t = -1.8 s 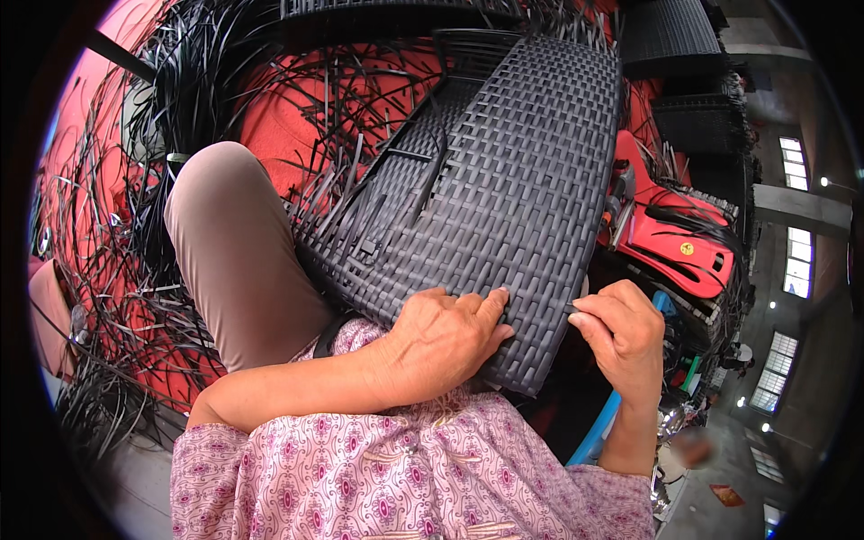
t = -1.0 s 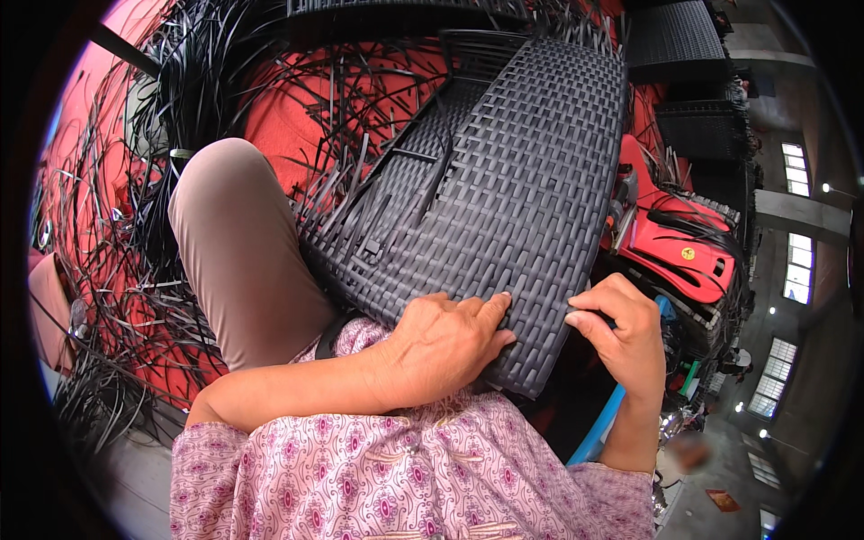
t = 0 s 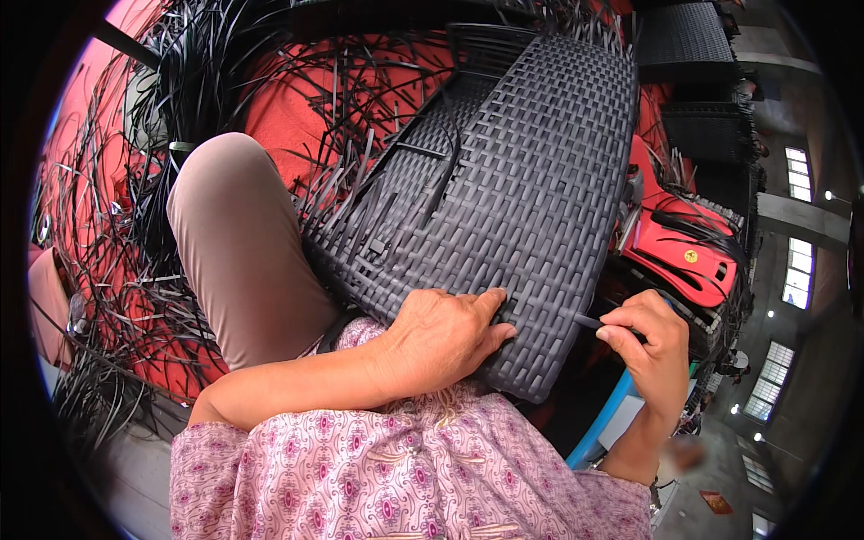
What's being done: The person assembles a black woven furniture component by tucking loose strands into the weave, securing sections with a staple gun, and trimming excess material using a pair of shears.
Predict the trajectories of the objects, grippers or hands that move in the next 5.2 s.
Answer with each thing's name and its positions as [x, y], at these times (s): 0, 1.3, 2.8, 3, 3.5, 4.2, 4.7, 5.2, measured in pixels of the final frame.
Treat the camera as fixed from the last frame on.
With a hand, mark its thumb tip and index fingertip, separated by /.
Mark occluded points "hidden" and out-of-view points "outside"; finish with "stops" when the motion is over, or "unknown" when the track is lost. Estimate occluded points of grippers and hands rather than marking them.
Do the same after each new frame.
flat black plastic strand: [576, 317] [573, 317] [575, 317] [576, 318] [575, 317] [569, 314] [564, 313] [560, 308]
left hand: [507, 335]/[496, 297] [478, 314]/[481, 288] [458, 315]/[468, 284] [459, 314]/[466, 281] [459, 313]/[464, 283] [466, 307]/[462, 284] [464, 309]/[456, 289] [441, 282]/[445, 260]
right hand: [604, 332]/[612, 318] [597, 336]/[605, 318] [600, 332]/[611, 319] [600, 334]/[612, 321] [598, 332]/[611, 318] [593, 329]/[605, 317] [587, 326]/[598, 313] [578, 324]/[584, 311]

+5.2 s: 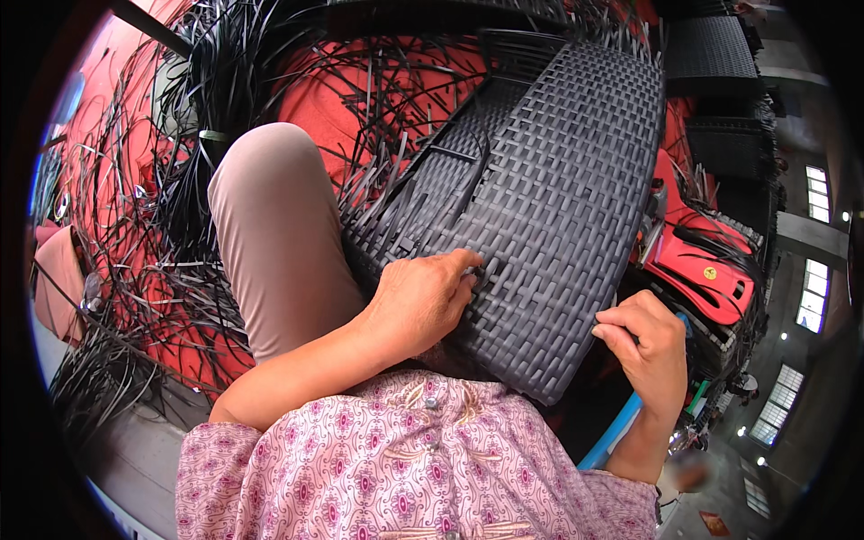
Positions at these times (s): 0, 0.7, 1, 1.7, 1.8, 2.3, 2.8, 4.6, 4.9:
left hand: [468, 283]/[473, 262] [464, 274]/[469, 253] [464, 299]/[471, 273] [447, 280]/[448, 256] [447, 283]/[452, 257] [452, 295]/[463, 268] [458, 293]/[462, 271] [426, 266]/[426, 250] [422, 264]/[427, 243]
right hand: [599, 331]/[606, 318] [611, 331]/[613, 320] [606, 327]/[608, 318] [615, 341]/[626, 325] [617, 341]/[627, 324] [621, 333]/[628, 320] [616, 338]/[623, 324] [598, 328]/[607, 316] [607, 334]/[616, 320]

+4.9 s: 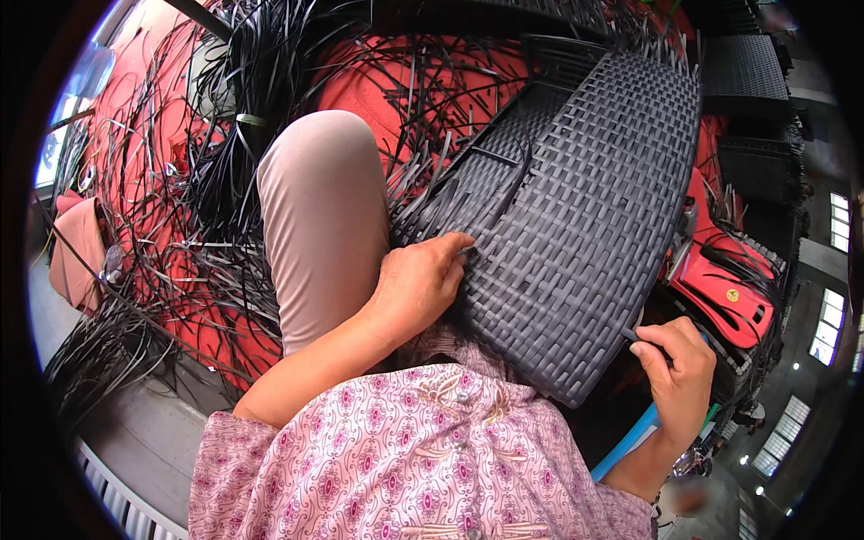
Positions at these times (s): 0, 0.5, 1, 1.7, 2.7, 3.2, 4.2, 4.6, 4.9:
black woven furniture component: [571, 220] [572, 219] [570, 220] [573, 221] [557, 215] [529, 205] [577, 188] [568, 171] [569, 128]
left hand: [460, 262]/[466, 241] [457, 284]/[477, 255] [448, 256]/[452, 241] [446, 252]/[447, 237] [377, 181]/[371, 182] [353, 162]/[348, 155] [487, 105]/[460, 118] [493, 88]/[461, 98] [566, 57]/[507, 37]
right hand: [635, 345]/[645, 331] [639, 345]/[649, 332] [626, 345]/[639, 328] [636, 340]/[647, 330] [666, 349]/[690, 311] [646, 300]/[646, 288] [604, 252]/[594, 256] [591, 262]/[570, 256] [560, 234]/[539, 216]

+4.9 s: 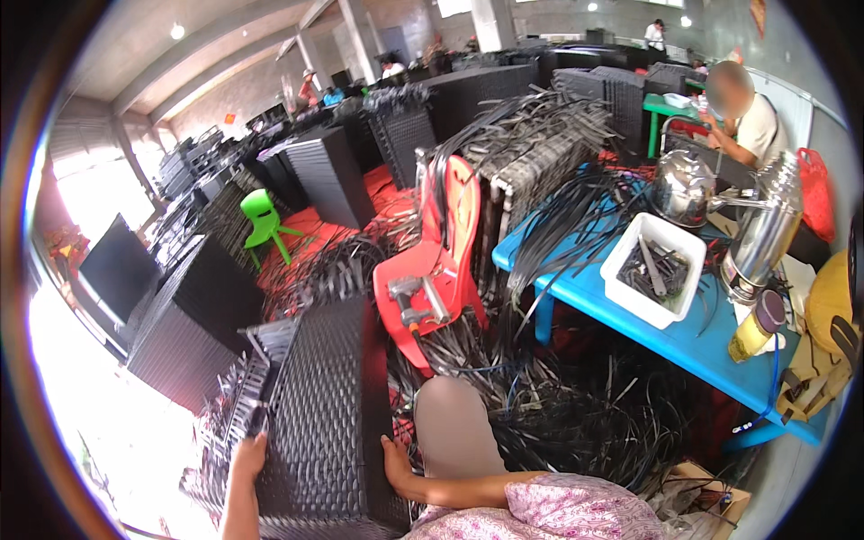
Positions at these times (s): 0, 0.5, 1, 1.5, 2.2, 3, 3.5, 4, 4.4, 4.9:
black woven furniture component: [324, 418] [329, 447] [328, 477] [286, 475] [314, 483] [329, 449] [335, 447] [334, 430] [331, 464] [335, 470]
left hand: [274, 426]/[272, 443] [303, 449]/[293, 462] [311, 457]/[309, 472] [241, 447]/[242, 441] [272, 523]/[272, 522] [289, 496]/[283, 493] [291, 501]/[307, 504] [277, 496]/[288, 494] [262, 516]/[262, 517] [265, 524]/[264, 525]
right hand: [397, 431]/[402, 432] [398, 494]/[384, 501] [412, 500]/[412, 502] [380, 483]/[391, 494] [287, 477]/[297, 478] [298, 445]/[319, 444] [312, 467]/[322, 458] [299, 457]/[317, 449] [288, 458]/[308, 453] [332, 403]/[332, 386]

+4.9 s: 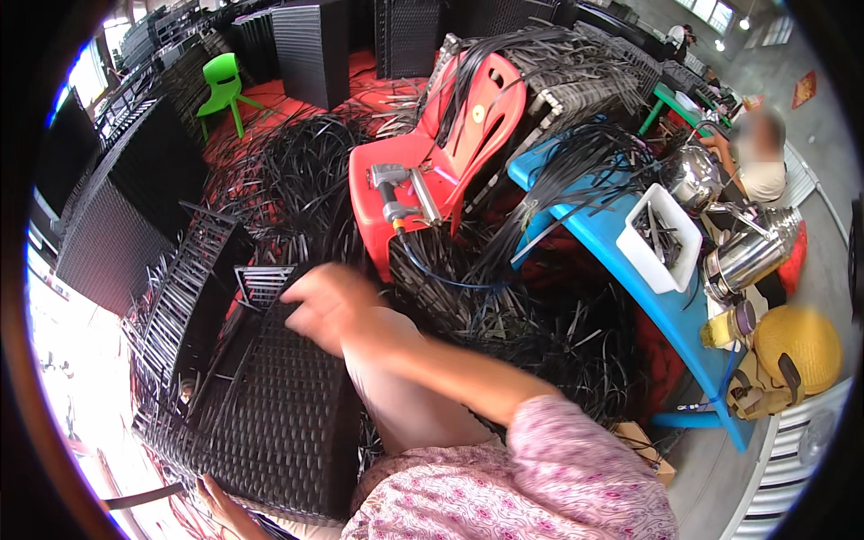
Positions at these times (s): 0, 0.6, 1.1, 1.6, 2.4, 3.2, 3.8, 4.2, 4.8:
black woven furniture component: [263, 398] [264, 402] [264, 421] [237, 419] [238, 417] [239, 415] [233, 419] [219, 424] [224, 421]
pointed metal weaving tool: hidden hidden hidden [255, 271] [231, 416] [237, 421] [234, 433] [227, 416] [223, 408]
left hand: [200, 481]/[197, 479] [210, 471]/[202, 473] [216, 479]/[210, 482] [206, 475]/[193, 475] [218, 448]/[205, 445] [191, 452]/[184, 462] [196, 451]/[186, 461] [218, 445]/[206, 444] [223, 449]/[214, 443]
right hand: [288, 323]/[288, 299] [640, 185]/[645, 179] [593, 173]/[596, 164] [287, 309]/[280, 304] [249, 417]/[237, 405] [251, 419]/[243, 407] [252, 437]/[241, 421] [246, 409]/[227, 399] [240, 396]/[224, 389]

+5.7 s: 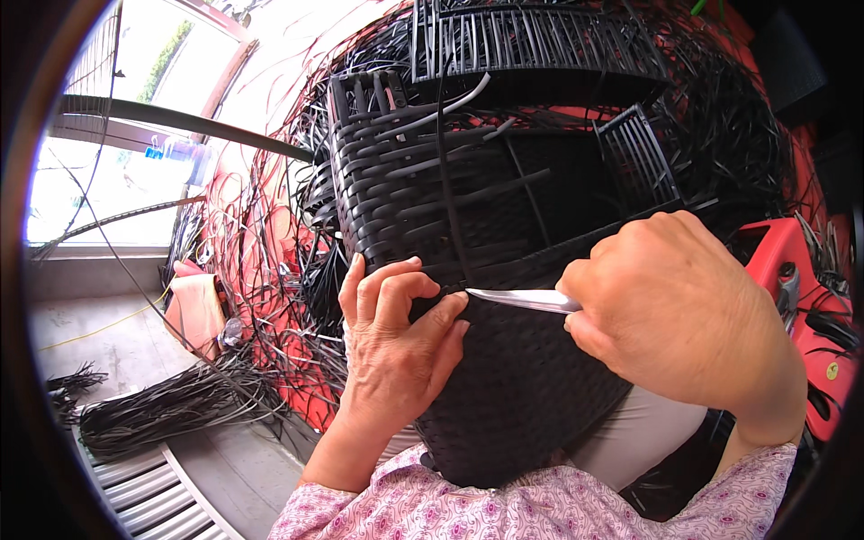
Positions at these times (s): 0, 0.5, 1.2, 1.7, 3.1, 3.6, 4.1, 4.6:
black woven furniture component: [493, 277] [493, 271] [500, 275] [504, 284] [510, 288] [507, 286] [498, 281] [494, 279]
pointed metal weaving tool: [529, 300] [517, 319] [515, 327] [505, 331] [522, 310] [538, 315] [537, 316] [527, 312]
right hand: [586, 313]/[601, 304] [569, 357]/[598, 354] [569, 378]/[574, 372] [529, 377]/[540, 347] [540, 355]/[553, 333] [577, 355]/[579, 320] [609, 347]/[614, 348] [593, 352]/[599, 347]

